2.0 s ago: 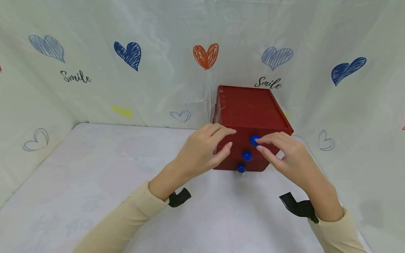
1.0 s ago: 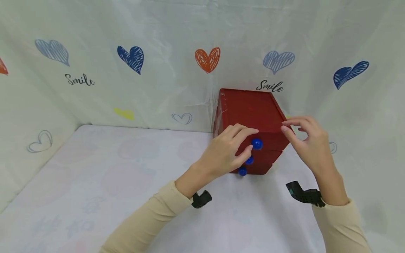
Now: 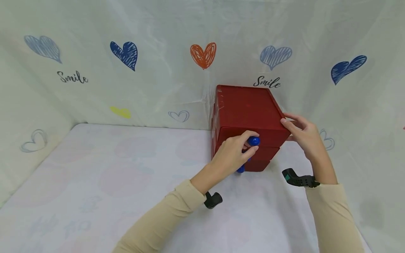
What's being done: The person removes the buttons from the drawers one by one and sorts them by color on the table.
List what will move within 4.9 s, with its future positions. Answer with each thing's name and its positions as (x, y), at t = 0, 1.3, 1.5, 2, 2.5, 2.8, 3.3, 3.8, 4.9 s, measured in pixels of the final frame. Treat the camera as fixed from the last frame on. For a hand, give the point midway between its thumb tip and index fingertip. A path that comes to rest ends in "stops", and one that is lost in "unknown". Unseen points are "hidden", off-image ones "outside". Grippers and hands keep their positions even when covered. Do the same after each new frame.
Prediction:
red drawer with blue knob: (252, 137) (254, 138) (254, 138) (255, 143) (258, 147) (258, 149) stops
left hand: (257, 143) (258, 144) (258, 145) (260, 152) (264, 161) (265, 164) stops

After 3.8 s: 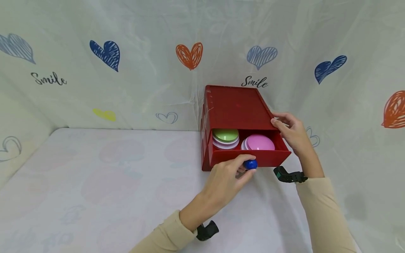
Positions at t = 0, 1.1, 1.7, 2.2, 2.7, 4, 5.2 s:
red drawer with blue knob: (248, 151) (248, 151) (249, 153) (251, 156) (253, 160) (255, 164) (254, 164)
left hand: (255, 167) (255, 167) (256, 172) (259, 180) (261, 188) (263, 208) (244, 159)

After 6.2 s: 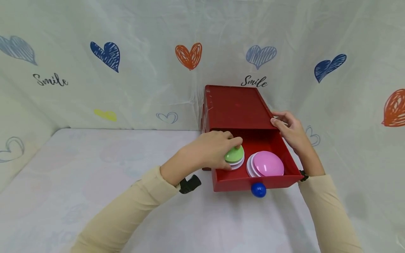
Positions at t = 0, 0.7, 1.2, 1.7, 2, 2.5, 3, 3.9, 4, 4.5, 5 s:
green button with white base: (232, 155) (233, 156) (232, 155) (235, 155) (238, 151) (237, 142) (218, 132) (181, 137) (179, 139) (177, 145) (179, 152)
left hand: (236, 158) (236, 159) (238, 159) (240, 159) (242, 157) (241, 147) (223, 138) (184, 140) (182, 142) (180, 147) (181, 153)

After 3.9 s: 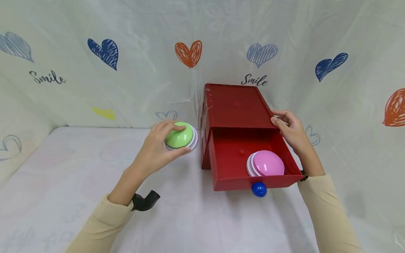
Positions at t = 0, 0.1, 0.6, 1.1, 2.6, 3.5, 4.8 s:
green button with white base: (181, 137) (179, 139) (177, 145) (179, 151) (178, 157) stops
left hand: (184, 140) (182, 142) (180, 147) (181, 152) (180, 159) (179, 158) (196, 128)

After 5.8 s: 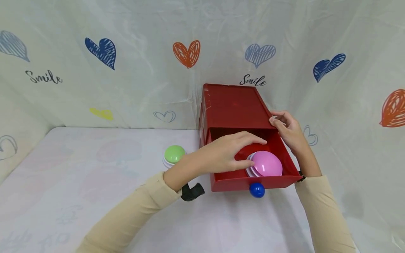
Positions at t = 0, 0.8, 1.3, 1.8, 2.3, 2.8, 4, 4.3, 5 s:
left hand: (259, 155) (263, 173) (262, 173) (264, 172) (261, 175) (259, 176) (259, 178) (259, 177) (260, 165)

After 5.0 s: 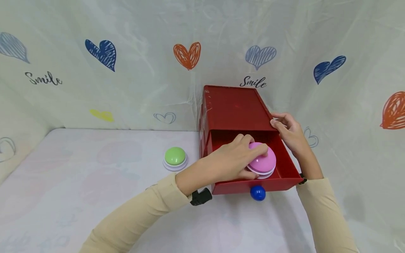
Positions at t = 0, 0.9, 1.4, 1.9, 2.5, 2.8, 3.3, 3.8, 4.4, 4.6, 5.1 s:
pink button with white base: (261, 160) (221, 141) (185, 139) (160, 145) (146, 149) (144, 150) (145, 155) (145, 159) stops
left hand: (261, 167) (220, 149) (182, 147) (157, 150) (143, 154) (142, 155) (143, 158) (142, 162) stops

